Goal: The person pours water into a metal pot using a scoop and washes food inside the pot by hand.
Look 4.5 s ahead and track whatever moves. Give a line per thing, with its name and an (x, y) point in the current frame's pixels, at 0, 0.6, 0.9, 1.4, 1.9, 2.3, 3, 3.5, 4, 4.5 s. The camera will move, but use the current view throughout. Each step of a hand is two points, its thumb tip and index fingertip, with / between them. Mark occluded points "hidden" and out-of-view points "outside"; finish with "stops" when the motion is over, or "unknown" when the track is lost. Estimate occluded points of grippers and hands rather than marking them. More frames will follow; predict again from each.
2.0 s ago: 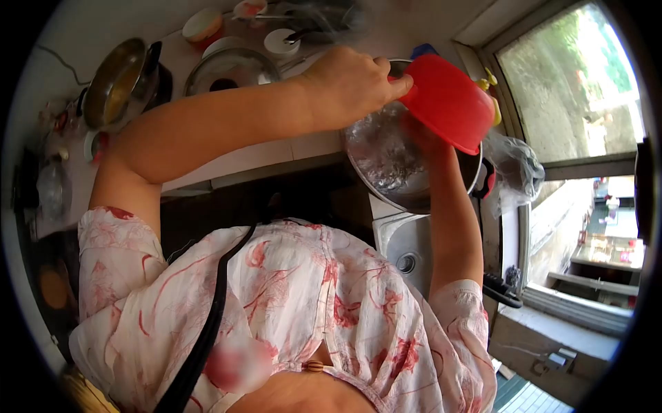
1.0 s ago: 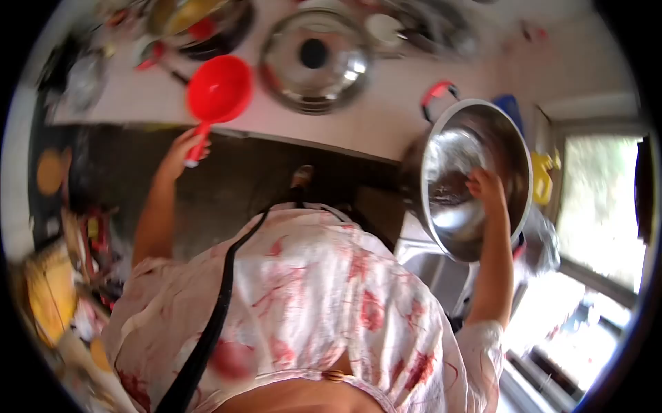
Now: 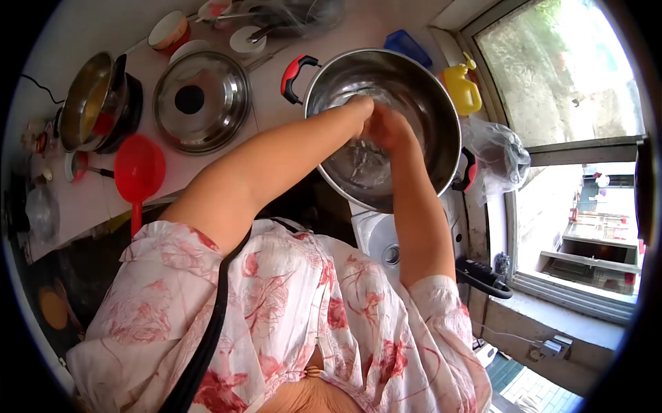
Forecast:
left hand: (372, 100)/(378, 111) (381, 129)/(386, 120) (340, 63)/(351, 55) (320, 69)/(321, 67) (325, 62)/(326, 69) (320, 59)/(313, 66) (302, 82)/(289, 63) (309, 68)/(306, 74) (309, 54)/(304, 75) (307, 53)/(306, 70)
right hand: (372, 108)/(367, 114) (403, 129)/(409, 128) (459, 156)/(458, 149) (464, 150)/(462, 146) (461, 146)/(455, 145) (466, 167)/(475, 160) (464, 175)/(481, 173) (475, 154)/(475, 151) (359, 106)/(354, 119) (318, 82)/(330, 55)

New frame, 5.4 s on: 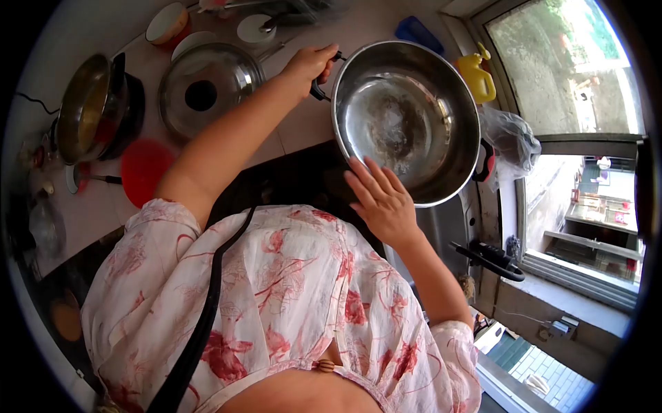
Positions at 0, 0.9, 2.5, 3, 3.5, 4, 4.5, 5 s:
right hand: (353, 206)/(355, 173) (346, 116)/(346, 121) (436, 97)/(439, 104) (410, 76)/(400, 68) (311, 113)/(322, 102) (387, 126)/(383, 136) (331, 158)/(345, 132) (323, 67)/(342, 69)

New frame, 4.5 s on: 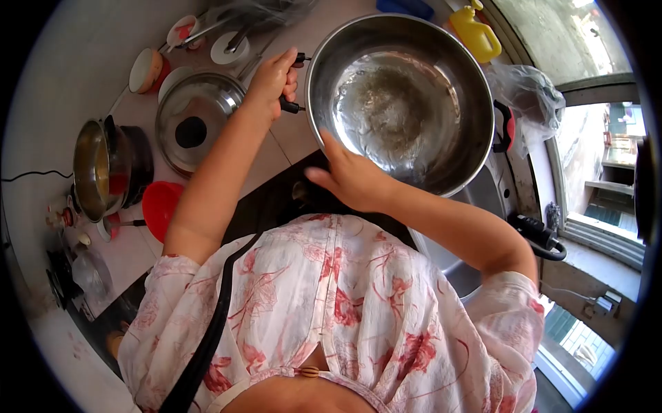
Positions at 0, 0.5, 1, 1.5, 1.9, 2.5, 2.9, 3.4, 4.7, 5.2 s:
large steel pot with red and black handles: (398, 107) (401, 107) (399, 107) (393, 107) (388, 105) (385, 104) stops
right hand: (316, 173)/(330, 138) (283, 78)/(311, 69) (469, 145)/(480, 132) (350, 45)/(357, 46) (387, 189)/(390, 188) (333, 131)/(340, 134) (434, 145)/(436, 144) (449, 86)/(452, 85) (440, 135)/(445, 132) (426, 114)/(432, 118)

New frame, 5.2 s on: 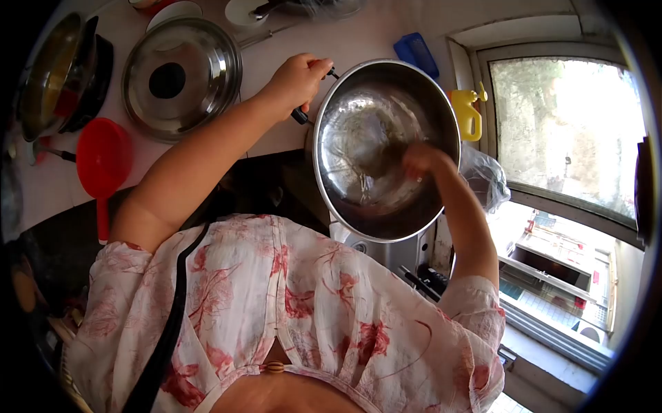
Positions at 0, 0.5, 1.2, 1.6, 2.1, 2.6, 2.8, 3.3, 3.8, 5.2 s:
right hand: (393, 162)/(396, 167) (393, 127)/(394, 138) (393, 179)/(397, 187) (385, 105)/(384, 106) (342, 118)/(335, 125) (346, 114)/(339, 121) (390, 113)/(382, 119) (352, 142)/(385, 125) (362, 151)/(384, 123) (353, 202)/(362, 177)

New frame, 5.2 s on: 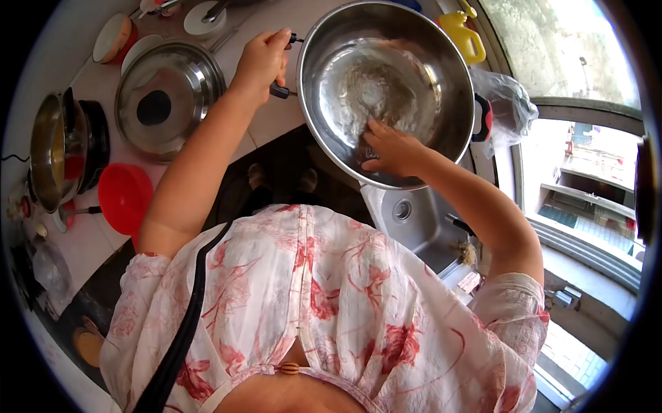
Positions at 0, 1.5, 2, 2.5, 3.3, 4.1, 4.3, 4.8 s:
right hand: (370, 158)/(373, 130) (353, 67)/(361, 86) (372, 137)/(385, 103) (350, 133)/(373, 106) (359, 123)/(387, 98) (367, 127)/(388, 99) (360, 122)/(384, 95) (353, 128)/(369, 94)

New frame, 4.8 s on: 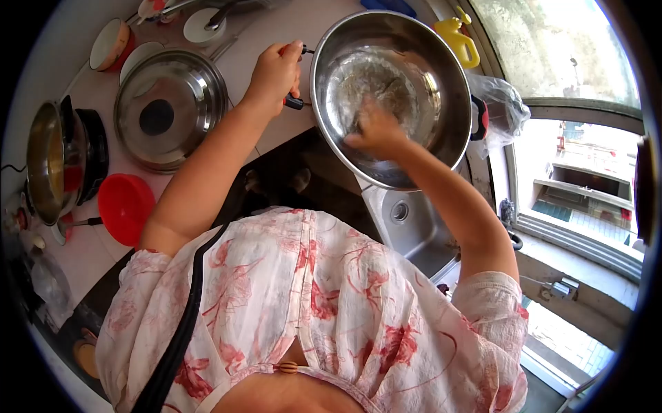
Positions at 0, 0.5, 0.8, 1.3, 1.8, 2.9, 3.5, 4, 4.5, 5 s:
right hand: (355, 134)/(369, 101) (342, 132)/(351, 103) (350, 104)/(364, 74) (357, 106)/(360, 75) (358, 92)/(376, 65) unknown

